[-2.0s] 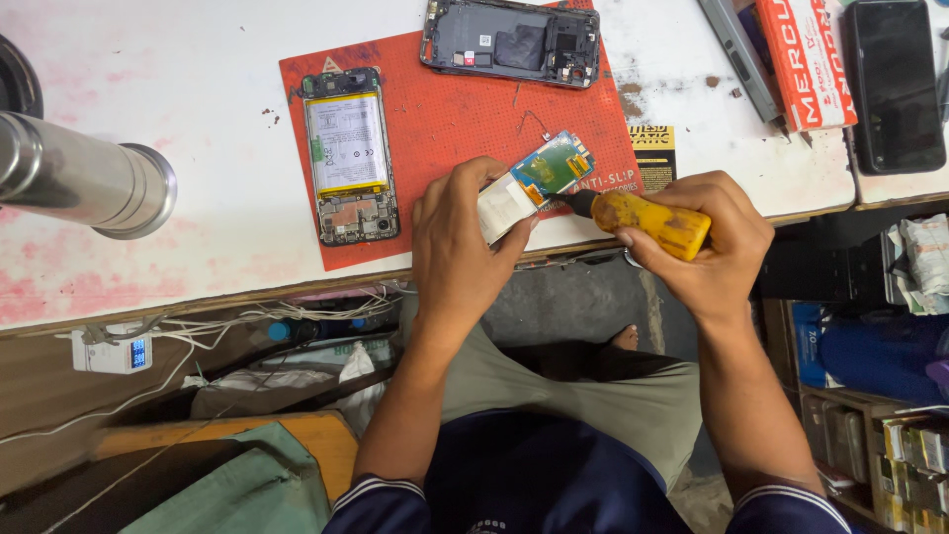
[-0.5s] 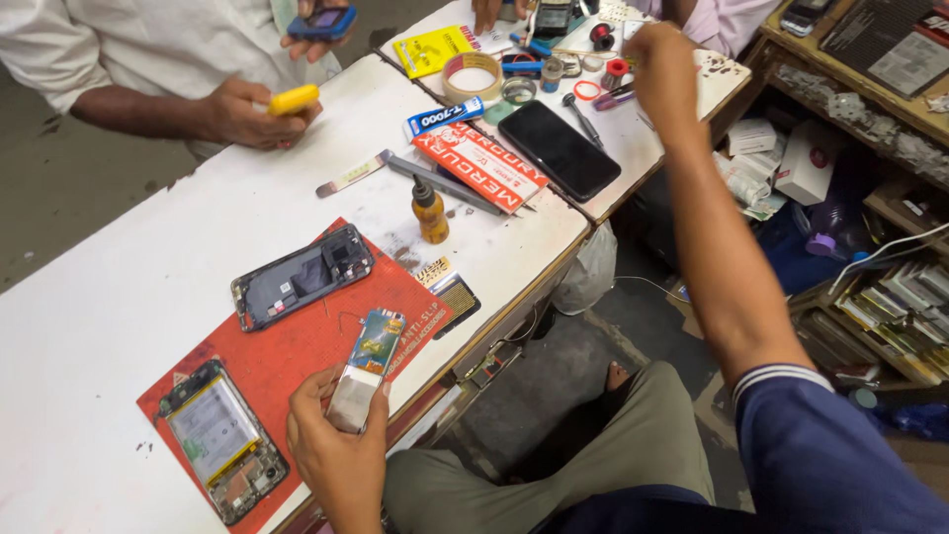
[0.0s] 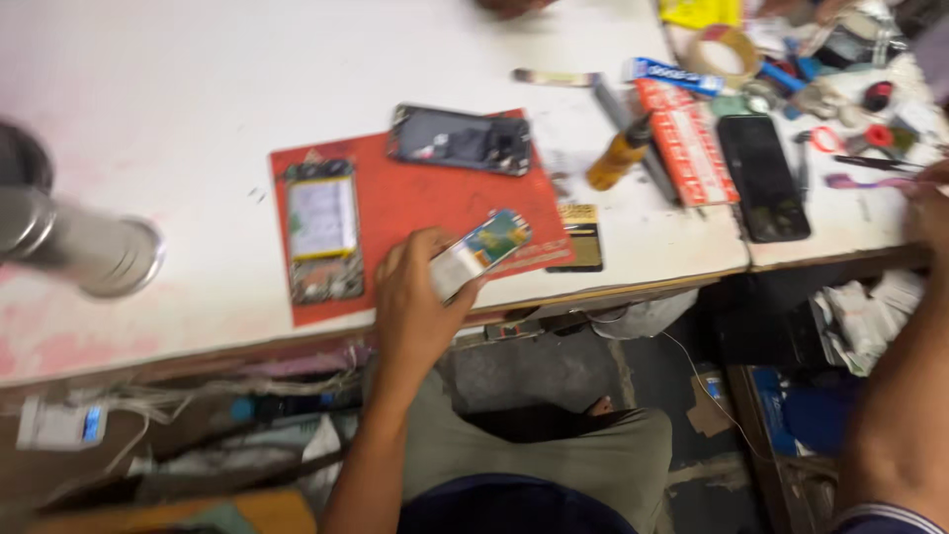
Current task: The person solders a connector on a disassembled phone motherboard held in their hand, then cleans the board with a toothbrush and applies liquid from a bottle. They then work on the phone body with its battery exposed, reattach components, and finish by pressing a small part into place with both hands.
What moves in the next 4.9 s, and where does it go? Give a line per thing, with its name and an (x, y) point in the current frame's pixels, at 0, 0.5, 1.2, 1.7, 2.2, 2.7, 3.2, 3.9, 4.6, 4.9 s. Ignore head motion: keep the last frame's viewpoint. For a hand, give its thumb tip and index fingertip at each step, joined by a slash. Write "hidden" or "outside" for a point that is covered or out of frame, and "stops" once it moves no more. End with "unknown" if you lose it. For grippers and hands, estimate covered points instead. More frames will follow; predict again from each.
small circuit board with display: (480, 252) (487, 251) (496, 249) stops
yellow bottle with black nozzle: (621, 154) (621, 154) (621, 154) (621, 154) (621, 154) (621, 154) (638, 153) (592, 287) (580, 285) (582, 288)
pink and purple toothbrush: (875, 182) (757, 213) (534, 272) (540, 283) (528, 271) (600, 229) (599, 205) stops
left hand: (477, 281)/(446, 238) (482, 280)/(454, 239) (493, 280)/(464, 243) (496, 281)/(467, 244) (496, 280)/(466, 242) (492, 279)/(465, 245) (492, 281)/(461, 248) stops
right hand: (889, 200)/(892, 182) (843, 253)/(846, 233) (584, 347)/(555, 291) (580, 342)/(548, 285) (574, 343)/(546, 287) (637, 290)/(617, 244) (609, 177)/(648, 134) (590, 301)/(611, 266) (580, 301)/(598, 265) (582, 303)/(602, 266)

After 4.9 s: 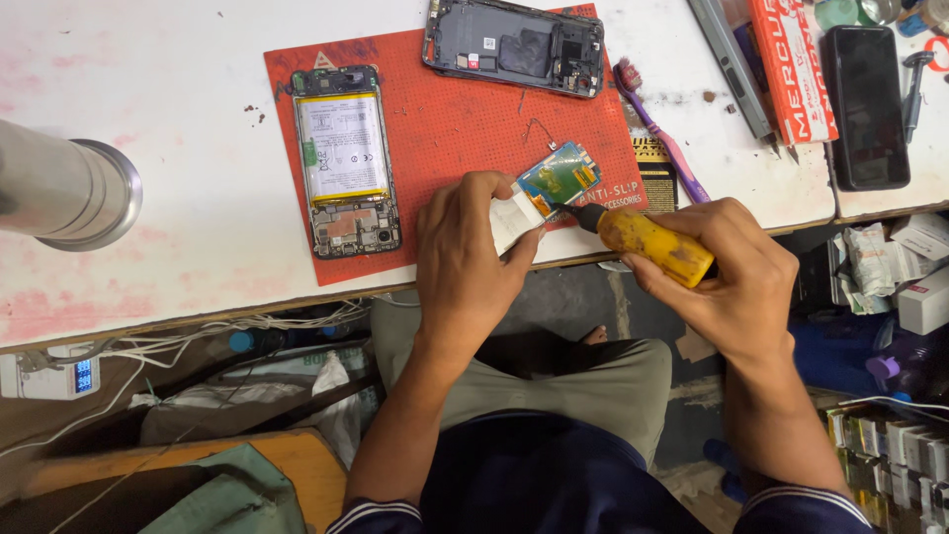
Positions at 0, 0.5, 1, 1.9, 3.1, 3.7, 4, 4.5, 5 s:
yellow bottle with black nozzle: (647, 243) (722, 196) (724, 75) stops
pink and purple toothbrush: (661, 135) (661, 135) (661, 135) (600, 254) (595, 254) (597, 250) (592, 245) (678, 157) (661, 136)
right hand: (631, 255)/(663, 214) (704, 211)/(742, 175) (693, 125)/(783, 59) (634, 306)/(611, 257) (631, 308)/(608, 257) (631, 305)/(608, 250) (631, 307)/(609, 253) (696, 236)/(698, 189) (692, 77)/(734, 45)

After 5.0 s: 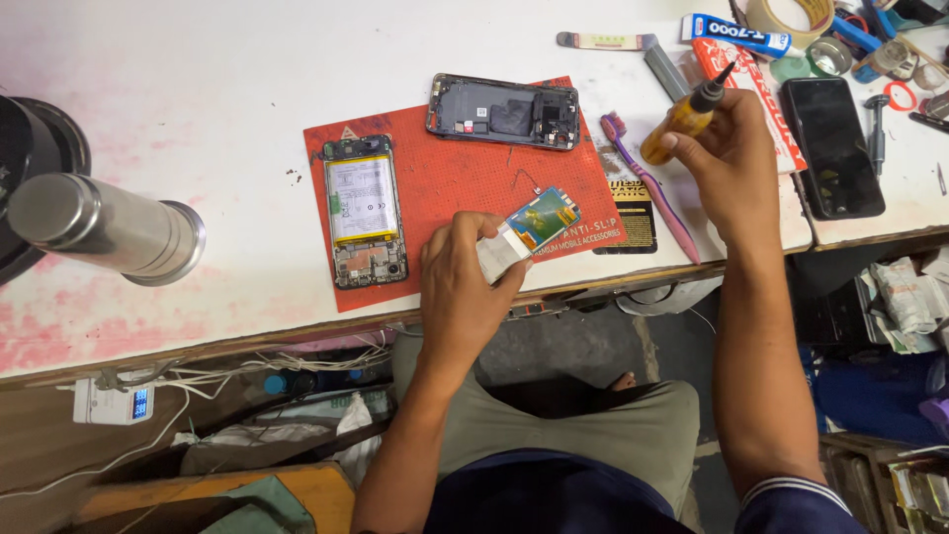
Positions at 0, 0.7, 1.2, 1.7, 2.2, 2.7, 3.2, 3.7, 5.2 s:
yellow bottle with black nozzle: (681, 126) (626, 268) (617, 266) (623, 274) (643, 263) (694, 138) (684, 126) stops
pink and purple toothbrush: (649, 185) (649, 185) (649, 185) (649, 185) (649, 185) (649, 185) (649, 185) (589, 272) (590, 284)
right hand: (667, 131)/(701, 103) (612, 283)/(645, 247) (609, 284)/(636, 248) (613, 292)/(640, 254) (630, 283)/(664, 252) (684, 156)/(717, 128) (677, 166)/(732, 113) (649, 327)/(614, 277) (637, 341)/(600, 283)

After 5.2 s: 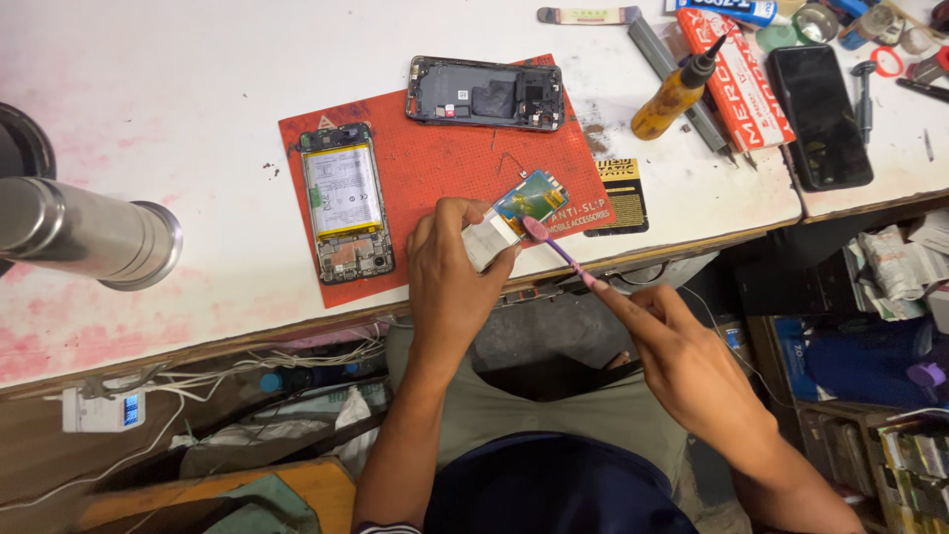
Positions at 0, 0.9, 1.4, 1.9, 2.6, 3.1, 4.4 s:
small circuit board with display: (515, 218) (512, 217) (512, 217) (512, 216) (558, 352) (603, 433) (578, 387)
pink and purple toothbrush: (578, 268) (575, 273) (554, 250) (633, 224) (621, 152) stops
left hand: (512, 248)/(474, 218) (510, 250)/(471, 220) (510, 249)/(472, 218) (507, 240)/(471, 212) (551, 386)/(498, 393) (596, 460)/(544, 486) (610, 402)/(584, 365)
right hand: (627, 323)/(589, 266) (621, 330)/(583, 270) (614, 321)/(579, 263) (672, 297)/(645, 248) (598, 362)/(614, 297) (627, 441)/(667, 371) (595, 395)/(587, 350)

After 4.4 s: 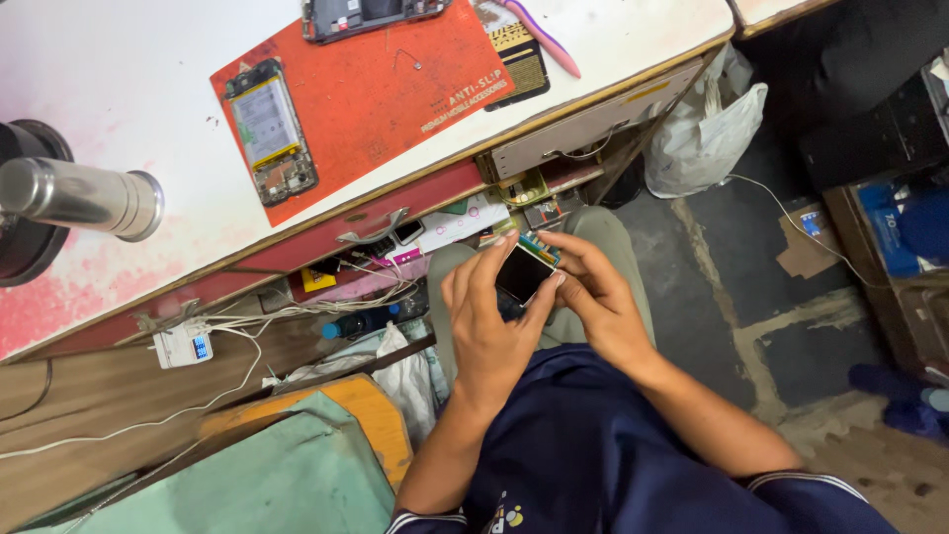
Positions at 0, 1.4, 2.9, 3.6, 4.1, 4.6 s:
small circuit board with display: (528, 268) outside hidden hidden hidden hidden
left hand: (557, 276)/(506, 238) (476, 285)/(448, 265) (489, 315)/(473, 306) (482, 266)/(459, 292) (547, 275)/(524, 294) (435, 270)/(439, 273)
right hand: (558, 278)/(546, 236) outside outside (471, 151)/(455, 115) (482, 149)/(465, 115) (315, 188)/(292, 148)

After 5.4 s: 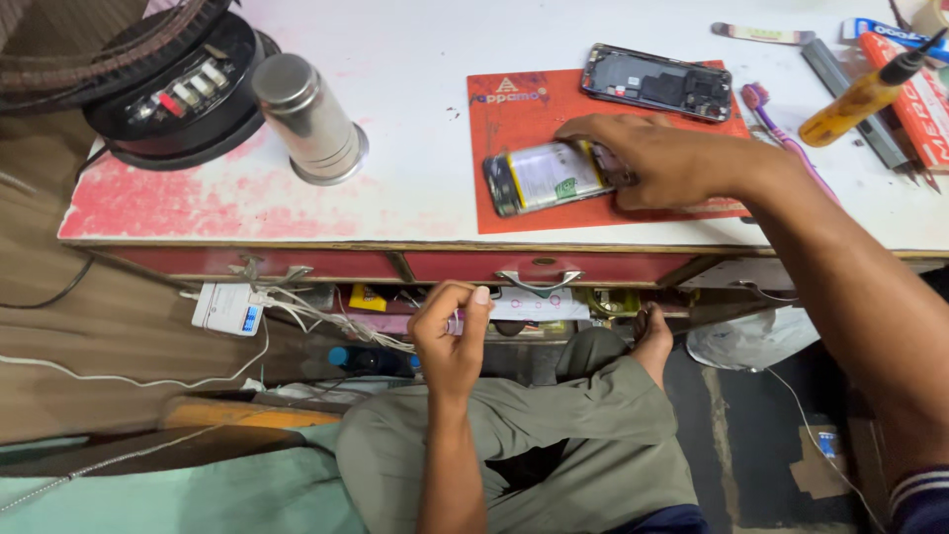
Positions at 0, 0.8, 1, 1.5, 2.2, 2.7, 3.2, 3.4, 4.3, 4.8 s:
phone body with exposed battery: (552, 175) (532, 185) (534, 185) (509, 173) (488, 176) (494, 167) (503, 164) stops
left hand: (483, 286)/(483, 299) (523, 260)/(512, 226) (522, 258)/(515, 223) (497, 248)/(492, 216) (499, 244)/(495, 216) (503, 238)/(498, 213) (500, 250)/(506, 217) (516, 243)/(514, 217) (518, 247)/(497, 217) (523, 250)/(503, 221)
right hand: (622, 204)/(563, 137) (596, 121)/(572, 103) (576, 130)/(562, 109) (534, 105)/(526, 91) (521, 109)/(506, 95) (539, 138)/(519, 117) (552, 149)/(534, 124) (566, 172)/(544, 154) (525, 109)/(524, 82) (540, 102)/(533, 74)

